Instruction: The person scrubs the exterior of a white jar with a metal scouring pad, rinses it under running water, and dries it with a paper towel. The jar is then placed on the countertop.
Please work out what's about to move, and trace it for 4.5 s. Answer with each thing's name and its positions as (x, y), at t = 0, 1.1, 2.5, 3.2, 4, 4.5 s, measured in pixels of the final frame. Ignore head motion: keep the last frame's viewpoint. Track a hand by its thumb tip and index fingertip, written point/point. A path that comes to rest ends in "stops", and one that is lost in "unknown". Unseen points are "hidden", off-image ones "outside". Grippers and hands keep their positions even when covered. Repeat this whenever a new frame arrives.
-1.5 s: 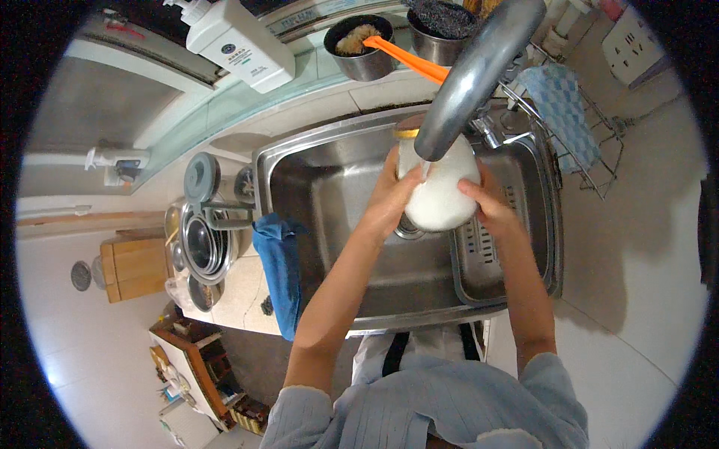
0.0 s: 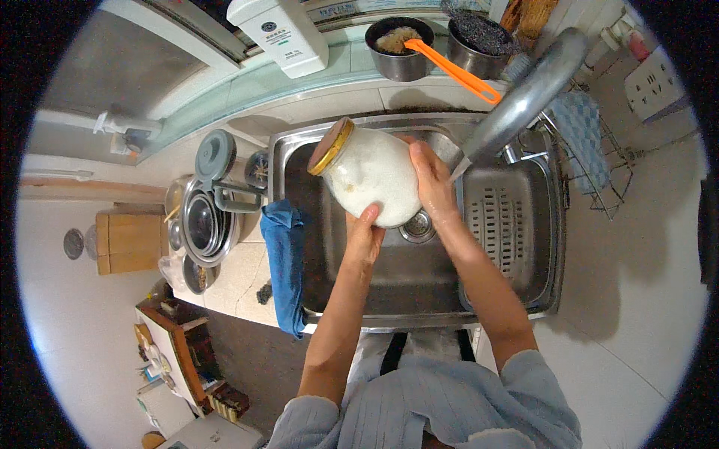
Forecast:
glass jar with white contents: (373, 176) (379, 244) (231, 311) stops
red and gold jar lid: (330, 146) (366, 208) (230, 308) (230, 303) hidden hidden
left hand: (375, 203)/(363, 177) (385, 276)/(359, 224) (245, 320)/(226, 301) (227, 363)/(228, 361) (277, 435)/(280, 434) (252, 436)/(256, 436)
right hand: (409, 149)/(404, 139) (403, 270)/(411, 197) (247, 316)/(237, 289) (231, 268)/(233, 264) (193, 344)/(183, 336) (155, 346)/(153, 344)

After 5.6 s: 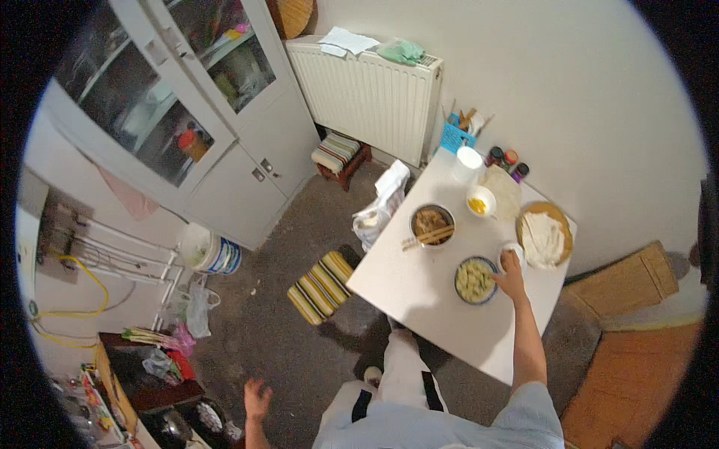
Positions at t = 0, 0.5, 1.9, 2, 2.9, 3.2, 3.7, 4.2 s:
white paper towel roll: (466, 165) (467, 169) (450, 367) (463, 366) (509, 340) (522, 346) (519, 351) (513, 353)
white paper towel sheet: hidden hidden hidden hidden (506, 363) (488, 380) (479, 360) (452, 355)
left hand: (272, 393)/(260, 379) (279, 421)/(263, 413) (451, 381)/(444, 344) (463, 379)/(455, 346) (488, 362)/(492, 334) (503, 348)/(523, 358) (492, 356)/(522, 358) (489, 347)/(519, 356)
right hand: (492, 277)/(505, 251) (464, 177)/(482, 154) (452, 391)/(458, 391) (459, 393)/(468, 390) (504, 361)/(509, 358) (490, 386)/(492, 385) (475, 370)/(496, 362) (461, 356)/(456, 355)

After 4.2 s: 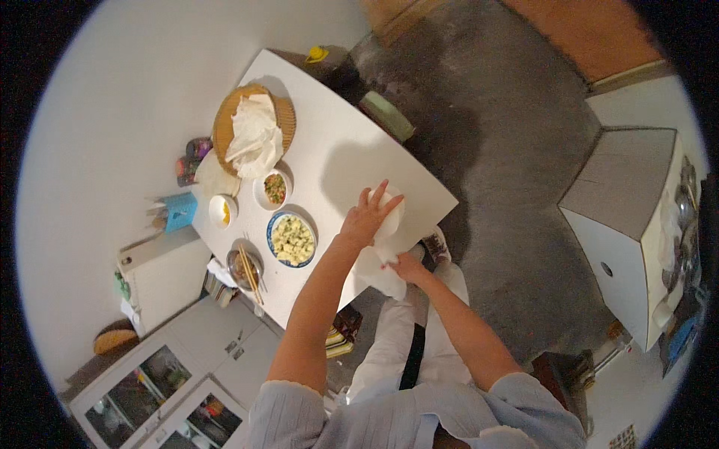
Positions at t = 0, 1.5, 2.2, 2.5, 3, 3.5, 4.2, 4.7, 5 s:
red and gold jar lid: hidden (671, 323) (671, 323) (670, 323) (670, 322) (669, 320) (671, 318) (672, 317) (668, 308)
white paper towel sheet: (380, 273) (607, 373) (650, 331) (656, 318) (663, 308) (659, 305) (665, 313) (655, 297) (653, 304)
left hand: (370, 243)/(402, 196) (621, 364)/(628, 355) (653, 314)/(669, 295) (656, 316)/(669, 296) (655, 316)/(668, 300) (654, 314)/(667, 297) (659, 308)/(670, 298) (662, 304)/(670, 301) (661, 303)/(676, 289)
right hand: (382, 267)/(388, 260) (608, 380)/(609, 373) (649, 342)/(650, 333) (657, 320)/(657, 318) (665, 309)/(666, 302) (661, 308)/(661, 298) (666, 314)/(668, 307) (662, 295)/(659, 286) (655, 307)/(654, 299)

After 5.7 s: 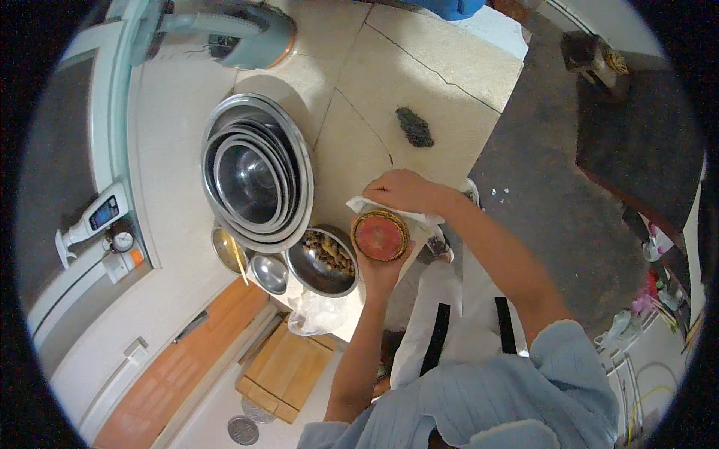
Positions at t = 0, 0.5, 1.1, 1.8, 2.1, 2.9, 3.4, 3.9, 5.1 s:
glass jar with white contents: (384, 227) (396, 211) (379, 230) (378, 231) (379, 224) (381, 226) (377, 228) (374, 237) (371, 222)
red and gold jar lid: (380, 236) (384, 231) (382, 225) (392, 218) (393, 218) (395, 218) (391, 219) (381, 223) (376, 207)
white paper towel sheet: (391, 210) (438, 196) (417, 291) (385, 230) (379, 196) (382, 185) (385, 194) (417, 213) (413, 211)
left hand: (409, 245)/(365, 223) (413, 239)/(355, 215) (407, 288)/(418, 272) (393, 244)/(380, 227) (385, 211)/(377, 195) (385, 182)/(384, 172) (386, 203)/(381, 190) (415, 218)/(400, 210) (417, 211)/(390, 210)
right hand: (368, 198)/(369, 200) (421, 167)/(420, 163) (417, 277)/(418, 266) (405, 235)/(370, 190) (409, 235)/(370, 191) (419, 237)/(367, 193) (414, 243)/(369, 195) (413, 238)/(353, 206) (401, 231)/(353, 182)

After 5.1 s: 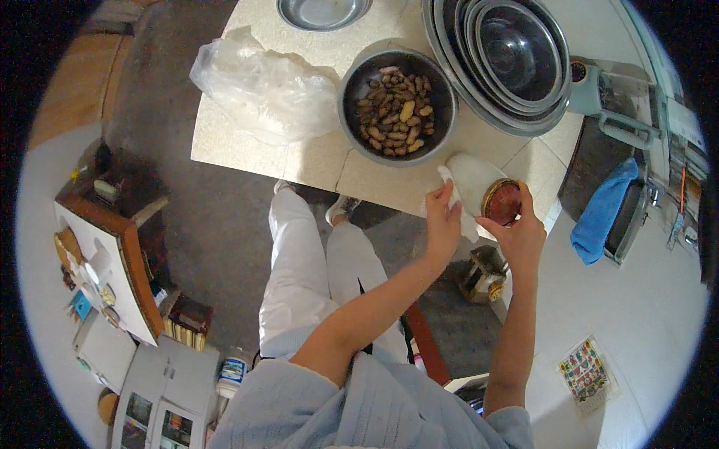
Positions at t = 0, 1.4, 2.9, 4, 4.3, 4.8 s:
glass jar with white contents: (476, 186) (472, 181) (476, 184) (496, 219) (477, 248) (475, 216)
red and gold jar lid: (503, 202) (507, 196) (509, 190) (545, 240) (521, 273) (510, 228)
white paper towel sheet: (457, 205) (447, 173) (444, 169) (462, 214) (444, 209) (424, 211)
left hand: (455, 207)/(450, 181) (448, 195)/(446, 171) (456, 188)/(442, 171) (451, 199)/(468, 188) (437, 197)/(460, 187) (399, 196)/(413, 187)
right hand: (479, 221)/(522, 183) (486, 212)/(527, 184) (489, 199)/(525, 178) (525, 251)/(546, 212) (508, 280)/(524, 240) (495, 235)/(518, 199)

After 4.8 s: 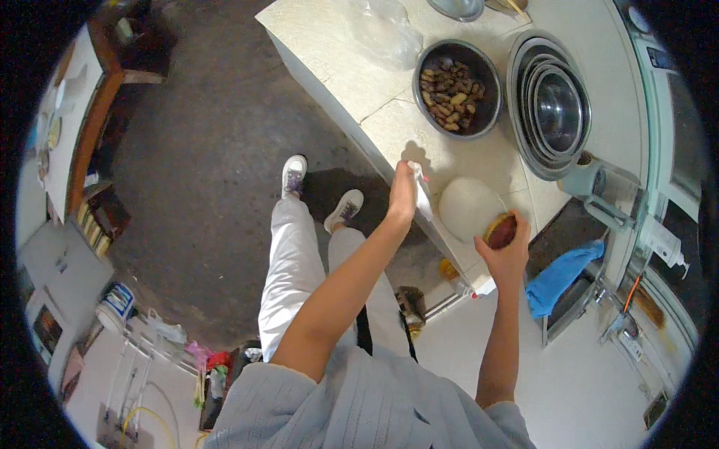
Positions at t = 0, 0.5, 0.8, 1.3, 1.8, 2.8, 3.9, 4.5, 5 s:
glass jar with white contents: (471, 210) (467, 187) (470, 196) (469, 192) (469, 191) (483, 208) (483, 208) (477, 202) (475, 200)
red and gold jar lid: (501, 231) (489, 213) (487, 214) (486, 212) (485, 209) (490, 254) (502, 250) stops
white paper towel sheet: (420, 191) (469, 200) (477, 173) (445, 202) (431, 213) (406, 232) (464, 250) (469, 220) (490, 187)
left hand: (407, 165)/(421, 165) (469, 208)/(475, 191) (476, 175)/(480, 164) (457, 224)/(459, 185) (467, 217)/(473, 182) (405, 210)/(413, 202) (452, 239)/(487, 198) (453, 210)/(498, 188) (451, 212)/(495, 186)
right hand: (479, 239)/(513, 212) (469, 233)/(504, 185) (469, 234)/(503, 187) (465, 226)/(508, 195) (467, 225)/(502, 191) (486, 259)/(491, 249) (467, 254)/(471, 244) (470, 220)/(474, 216) (489, 191)/(491, 186)

